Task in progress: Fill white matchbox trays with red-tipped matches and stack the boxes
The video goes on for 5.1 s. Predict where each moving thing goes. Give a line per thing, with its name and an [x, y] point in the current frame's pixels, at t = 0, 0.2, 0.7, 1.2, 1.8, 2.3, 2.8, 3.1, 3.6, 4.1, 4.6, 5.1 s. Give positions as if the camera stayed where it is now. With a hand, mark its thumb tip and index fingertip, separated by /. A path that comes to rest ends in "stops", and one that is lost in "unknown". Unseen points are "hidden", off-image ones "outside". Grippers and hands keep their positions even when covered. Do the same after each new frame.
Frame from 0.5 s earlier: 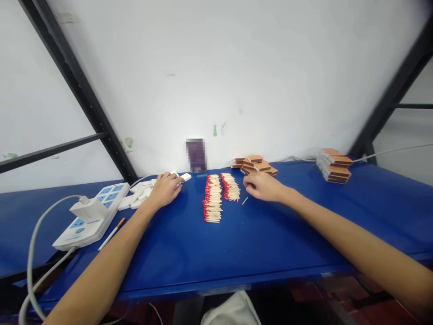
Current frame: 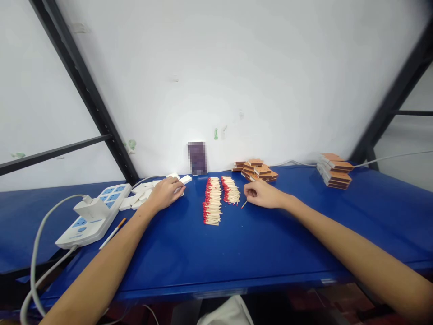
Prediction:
white matchbox tray: hidden [185, 192] [208, 204] [218, 214] [237, 236] stops
white matchbox tray: hidden hidden hidden hidden [202, 198] [203, 198] [194, 197] [190, 197] stops
left hand: [183, 187]/[184, 189] [187, 186]/[187, 189] [206, 199]/[207, 202] [217, 204]/[221, 206] [234, 219]/[235, 207] [210, 197]/[212, 190] [197, 186]/[197, 188] [193, 185]/[194, 183] [199, 188]/[202, 191] [206, 194]/[208, 196] [236, 247]/[240, 228] [235, 240]/[243, 231]
right hand: [251, 198]/[250, 200] [250, 201]/[248, 199] [243, 196]/[239, 193] [243, 195]/[239, 192] [242, 196]/[237, 192] [241, 196]/[238, 192] [241, 197]/[238, 192] [240, 200]/[239, 194] [240, 200]/[241, 198] [245, 197]/[243, 198] [252, 201]/[249, 200] [245, 205]/[248, 205]

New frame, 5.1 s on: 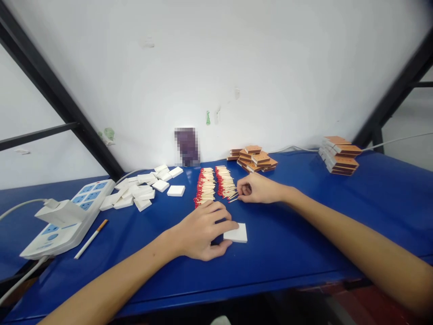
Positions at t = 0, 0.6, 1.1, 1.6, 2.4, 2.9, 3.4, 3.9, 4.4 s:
white matchbox tray: [235, 233] [236, 228] [232, 223] stops
left hand: [230, 241]/[238, 230] [227, 227]/[241, 221] [224, 216]/[229, 216] [224, 216]/[228, 216] [223, 217]/[227, 217] [226, 227]/[233, 219] [226, 227]/[232, 222] [225, 227]/[231, 222] [225, 234]/[233, 222]
right hand: [241, 199]/[244, 199] [239, 194]/[239, 187] [243, 191]/[239, 191] [244, 193]/[240, 193] [238, 199]/[240, 200] [235, 193]/[234, 193] [234, 199]/[231, 198] [235, 201]/[231, 200] [237, 202]/[238, 201]

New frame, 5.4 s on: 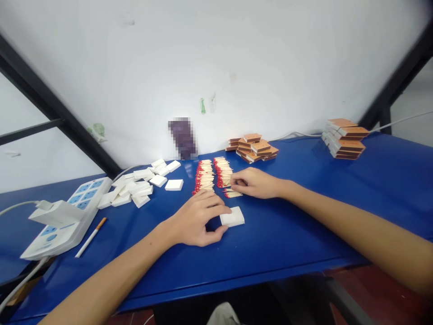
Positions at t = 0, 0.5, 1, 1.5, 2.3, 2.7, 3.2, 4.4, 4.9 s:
right hand: [234, 188]/[238, 191] [232, 196]/[237, 191] [233, 195]/[238, 191] [232, 197]/[238, 191] [241, 182]/[245, 191] [233, 192]/[239, 189] [232, 194]/[246, 192] [233, 192]/[245, 190] [230, 188]/[245, 189]

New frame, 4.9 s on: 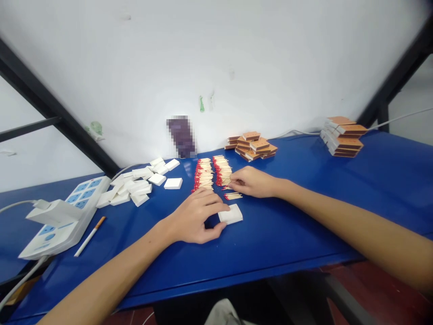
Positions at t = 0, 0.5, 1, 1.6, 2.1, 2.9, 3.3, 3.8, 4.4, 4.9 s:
left hand: [224, 223]/[231, 213] [224, 223]/[232, 213] [224, 224]/[231, 214] [225, 224]/[231, 213] [224, 223]/[231, 213] [224, 223]/[230, 213] [225, 223]/[231, 213] [225, 223]/[233, 206] [229, 229]/[238, 203] [229, 231]/[240, 204]
right hand: [229, 186]/[244, 187] [234, 188]/[246, 189] [234, 184]/[236, 184] [231, 182]/[231, 183] [231, 185]/[232, 184] [234, 188]/[233, 189] [235, 188]/[232, 190] [236, 190]/[234, 193] [238, 189]/[229, 183] [234, 189]/[232, 188]

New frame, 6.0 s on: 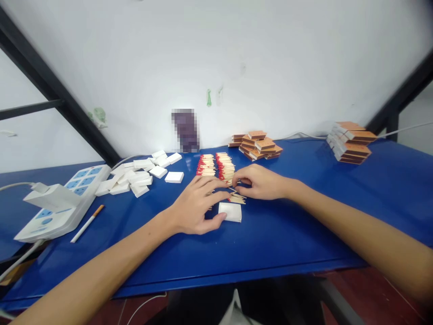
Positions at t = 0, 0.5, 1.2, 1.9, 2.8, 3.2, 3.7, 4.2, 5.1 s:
left hand: [224, 215]/[232, 199] [223, 214]/[229, 205] [224, 217]/[230, 205] [226, 218]/[235, 201] [227, 219]/[235, 202] [226, 219]/[234, 202] [225, 224]/[230, 204] [224, 227]/[232, 210] [222, 231]/[231, 213]
right hand: [239, 189]/[236, 191] [237, 194]/[234, 197] [243, 194]/[245, 196] [248, 193]/[243, 191] [245, 196]/[243, 193] [243, 195]/[240, 194] [237, 203]/[242, 196] [240, 205]/[240, 199] [242, 203]/[240, 202]

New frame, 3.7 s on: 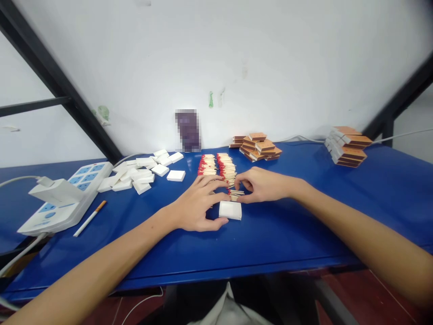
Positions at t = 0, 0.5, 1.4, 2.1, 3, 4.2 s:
small bunch of red-tipped matches: [236, 194] [235, 196] [236, 196] [236, 193] [232, 209] [236, 213]
left hand: [225, 221]/[230, 203] [224, 224]/[232, 208] [223, 227]/[231, 211] [225, 217]/[229, 205] [225, 218]/[230, 206] [222, 202]/[220, 206]
right hand: [237, 202]/[242, 195] [240, 203]/[240, 198] [242, 201]/[240, 201] [235, 197]/[242, 198] [234, 215]/[238, 214] [236, 205]/[239, 201]

